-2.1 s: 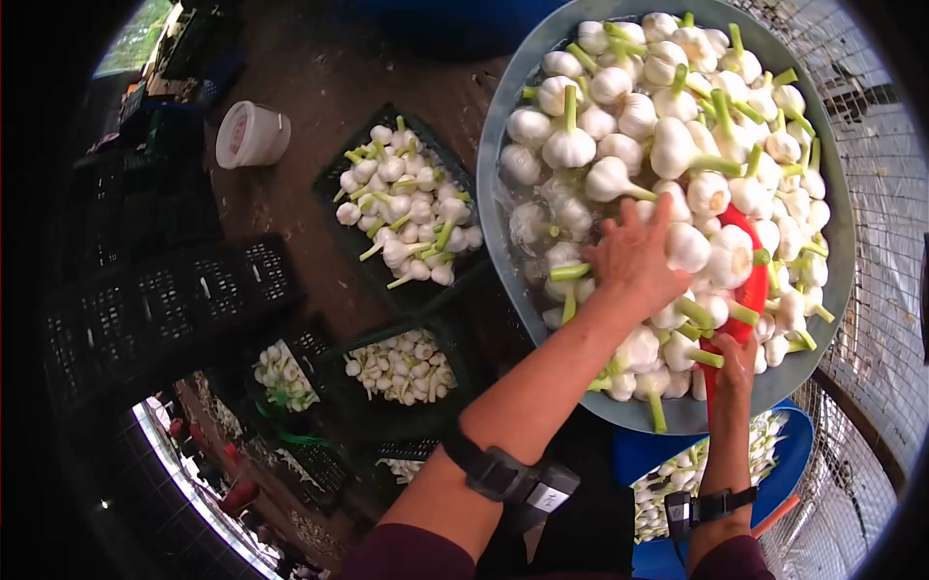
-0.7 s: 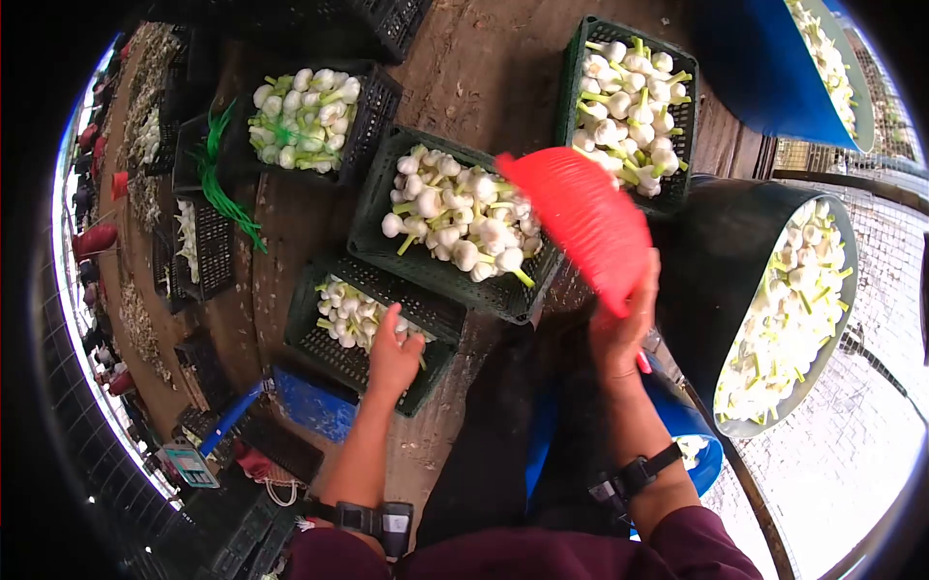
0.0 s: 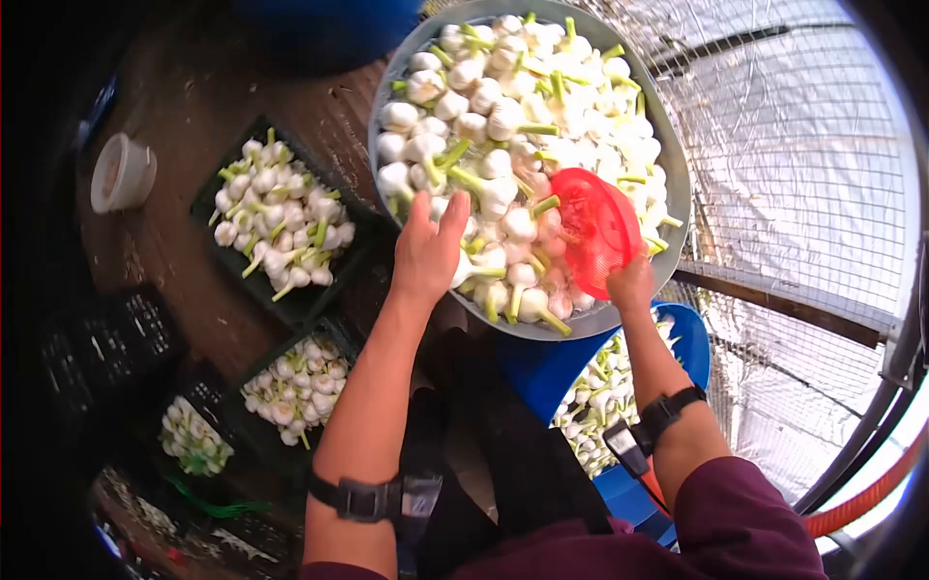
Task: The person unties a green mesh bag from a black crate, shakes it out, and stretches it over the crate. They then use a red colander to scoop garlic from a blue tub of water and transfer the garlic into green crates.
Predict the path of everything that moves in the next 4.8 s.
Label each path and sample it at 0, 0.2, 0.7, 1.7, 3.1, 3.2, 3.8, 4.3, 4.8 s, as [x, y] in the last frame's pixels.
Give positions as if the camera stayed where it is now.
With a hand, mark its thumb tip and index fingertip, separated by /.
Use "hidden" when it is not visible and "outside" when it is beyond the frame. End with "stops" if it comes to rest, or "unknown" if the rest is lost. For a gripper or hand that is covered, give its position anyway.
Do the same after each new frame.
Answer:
red colander: [592, 232] [572, 220] [574, 228] [605, 212] [607, 237] [583, 231] [558, 216] [564, 228] [596, 189]
bunch of garlic bulbs: hidden hidden [537, 216] [625, 204] hidden hidden hidden hidden hidden
bunch of garlic bulbs: hidden hidden hidden hidden hidden hidden hidden [531, 225] [565, 202]
left hand: [461, 201]/[430, 202] [456, 175]/[382, 191] [469, 188]/[442, 201] [603, 193]/[584, 158] [398, 393]/[385, 359] [463, 296]/[444, 262] [473, 192]/[416, 219] [503, 202]/[460, 184] [559, 201]/[558, 192]
right hand: [621, 265]/[638, 244] [587, 256]/[598, 236] [580, 252]/[578, 245] [634, 272]/[633, 255] [648, 262]/[657, 246] [622, 259]/[637, 232] [567, 241]/[568, 234] [564, 246]/[563, 235] [623, 248]/[625, 228]

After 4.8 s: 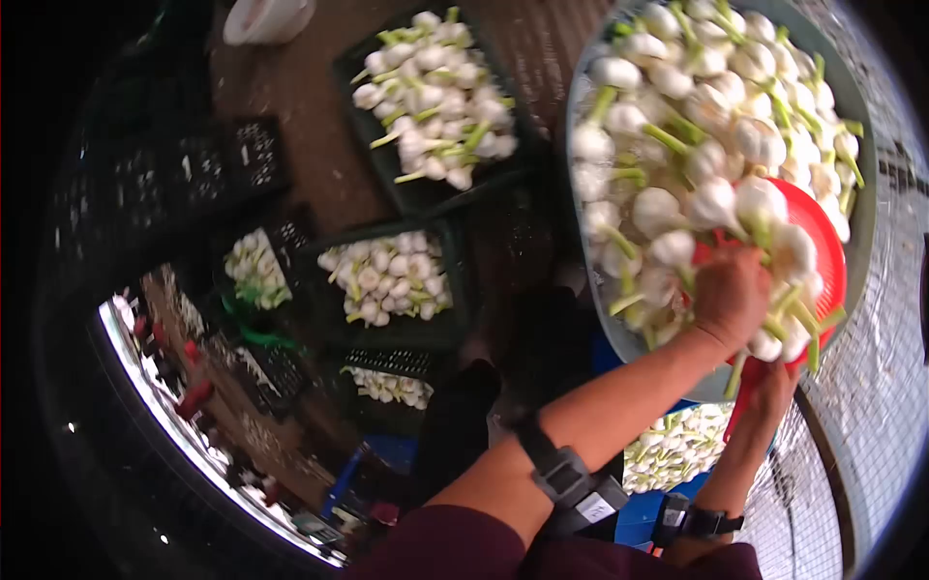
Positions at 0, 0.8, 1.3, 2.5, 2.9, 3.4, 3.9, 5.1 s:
red colander: [784, 264] [375, 305] [390, 312] [456, 278] [459, 282] [460, 277] [662, 273] [721, 269]
bunch of garlic bulbs: [752, 261] [364, 318] [354, 313] hidden hidden hidden hidden hidden
left hand: [755, 268]/[758, 256] [338, 331]/[329, 317] [331, 324]/[323, 313] [400, 265]/[396, 256] [397, 261]/[399, 262] [369, 256]/[372, 254] [355, 307]/[354, 295] [689, 142]/[625, 109]
right hand: [771, 344]/[785, 322] [402, 340]/[402, 314] [412, 345]/[410, 323] [454, 317]/[473, 298] [456, 321]/[477, 302] [456, 318]/[480, 295] [634, 382]/[669, 361] [706, 284]/[710, 276]

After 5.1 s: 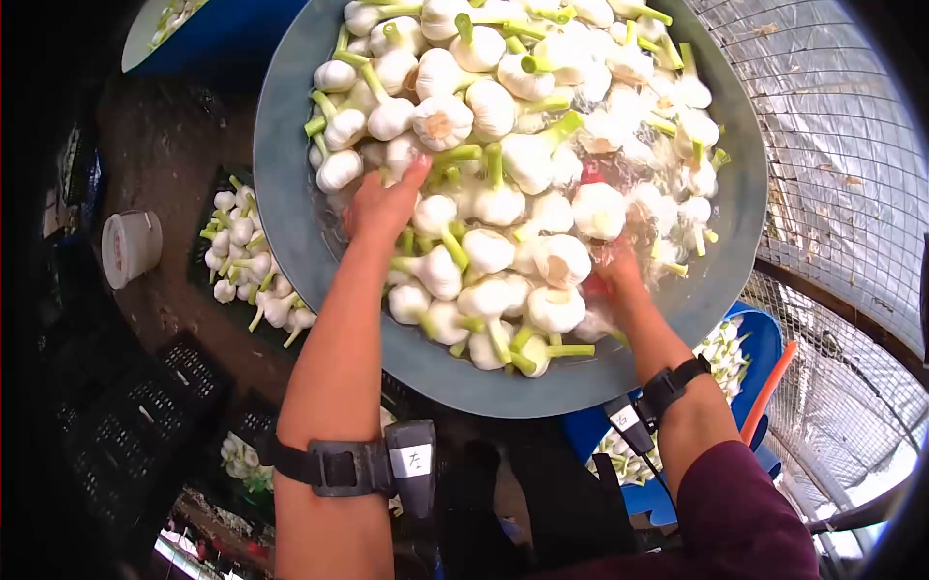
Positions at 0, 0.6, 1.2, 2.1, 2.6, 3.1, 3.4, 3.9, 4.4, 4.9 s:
red colander: [595, 225] [614, 240] [595, 264] [335, 532] [382, 547] [305, 493] [635, 185] [595, 208] [593, 207] [586, 210]
bunch of garlic bulbs: hidden [538, 231] [612, 207] [330, 579] [399, 553] hidden hidden hidden hidden hidden
bunch of garlic bulbs: hidden hidden hidden hidden hidden hidden hidden hidden [516, 218] [539, 203]
left hand: [427, 163]/[370, 179] [501, 179]/[479, 158] [615, 211]/[539, 152] outside [432, 560]/[435, 552] [516, 549]/[518, 551] [418, 546]/[428, 550] [358, 240]/[330, 228] [418, 176]/[387, 212] [485, 180]/[454, 154]
right hand: [589, 252]/[591, 239] [610, 269]/[603, 257] [678, 299]/[669, 273] [377, 562]/[366, 540] [406, 554]/[378, 554] [364, 532]/[376, 521] [715, 225]/[728, 194] [629, 256]/[646, 227] [598, 242]/[592, 231] [593, 271]/[586, 247]

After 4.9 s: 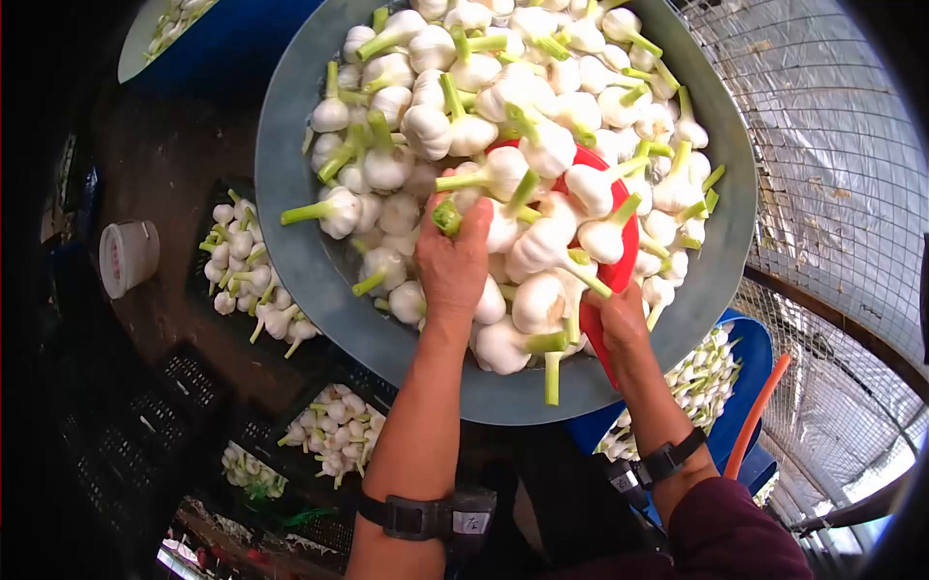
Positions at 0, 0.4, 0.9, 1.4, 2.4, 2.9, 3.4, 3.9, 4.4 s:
red colander: [581, 229] [592, 239] [354, 492] [385, 545] [337, 516] [326, 542] [555, 228] [596, 238] [580, 234]
bunch of garlic bulbs: [537, 225] [567, 239] [331, 565] [398, 552] hidden hidden hidden hidden hidden
left hand: [486, 204]/[455, 177] [450, 262]/[376, 170] outside [405, 574]/[409, 562] [413, 552]/[413, 537] [330, 527]/[326, 507] [335, 485]/[335, 471] [389, 233]/[341, 263] [430, 206]/[394, 218]
right hand: [587, 287]/[581, 264] [615, 351]/[616, 310] [431, 539]/[430, 508] [414, 549]/[388, 548] [379, 534]/[348, 520] [379, 529]/[322, 522] [618, 385]/[628, 354] [626, 289]/[652, 246] [572, 267]/[568, 260]

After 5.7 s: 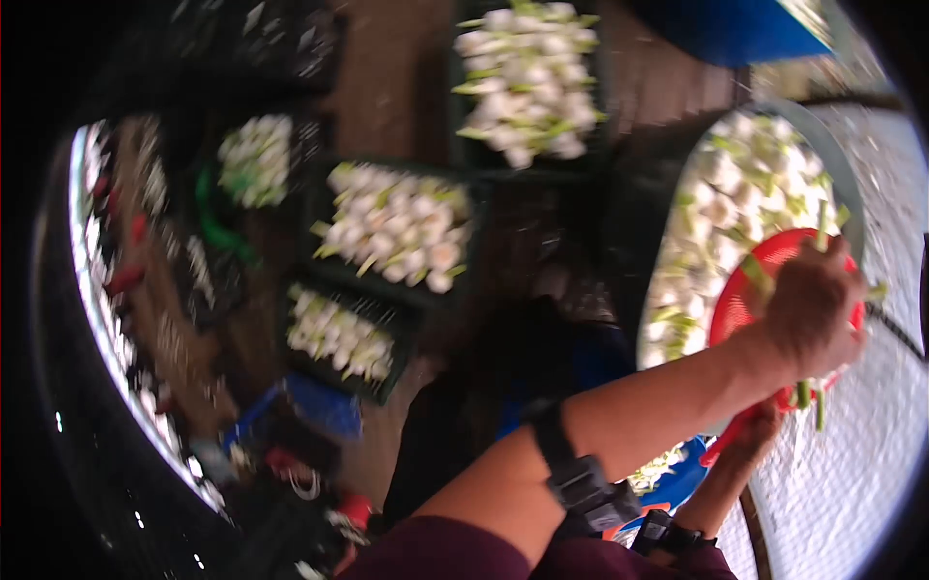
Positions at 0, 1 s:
red colander: [777, 312] [301, 354]
bunch of garlic bulbs: [806, 312] [320, 367]
left hand: [852, 334]/[849, 295] [346, 436]/[341, 430]
right hand: [763, 393]/[772, 373] [323, 381]/[304, 355]

